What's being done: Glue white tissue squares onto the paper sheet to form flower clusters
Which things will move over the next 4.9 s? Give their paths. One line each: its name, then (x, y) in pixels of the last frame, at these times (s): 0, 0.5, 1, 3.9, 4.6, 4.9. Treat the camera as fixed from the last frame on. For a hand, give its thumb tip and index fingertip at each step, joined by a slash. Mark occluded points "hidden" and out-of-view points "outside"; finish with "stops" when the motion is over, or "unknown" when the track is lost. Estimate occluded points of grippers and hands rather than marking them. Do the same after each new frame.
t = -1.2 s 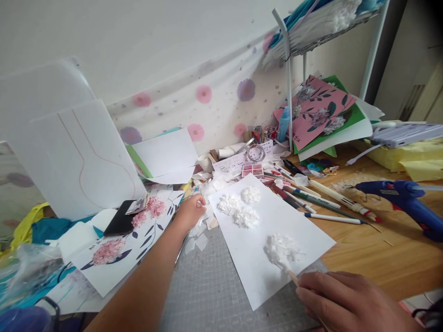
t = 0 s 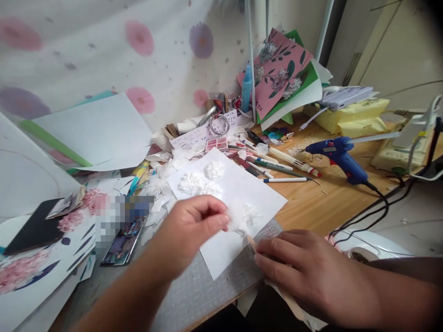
wooden stick: (278, 285) (286, 271) (282, 265) (321, 225) (293, 244) (291, 238)
white tissue square: (235, 219) (248, 229) (249, 226) (248, 221) hidden hidden
white tissue square: hidden hidden hidden (166, 168) (244, 218) (248, 217)
left hand: (228, 216)/(225, 218) (240, 227)/(243, 234) (240, 228)/(243, 234) (164, 175)/(164, 178) (241, 220)/(236, 220) (241, 217)/(239, 221)
right hand: (272, 275)/(256, 265) (286, 275)/(269, 269) (283, 264)/(260, 251) (304, 228)/(285, 223) (283, 244)/(264, 235) (280, 238)/(263, 229)

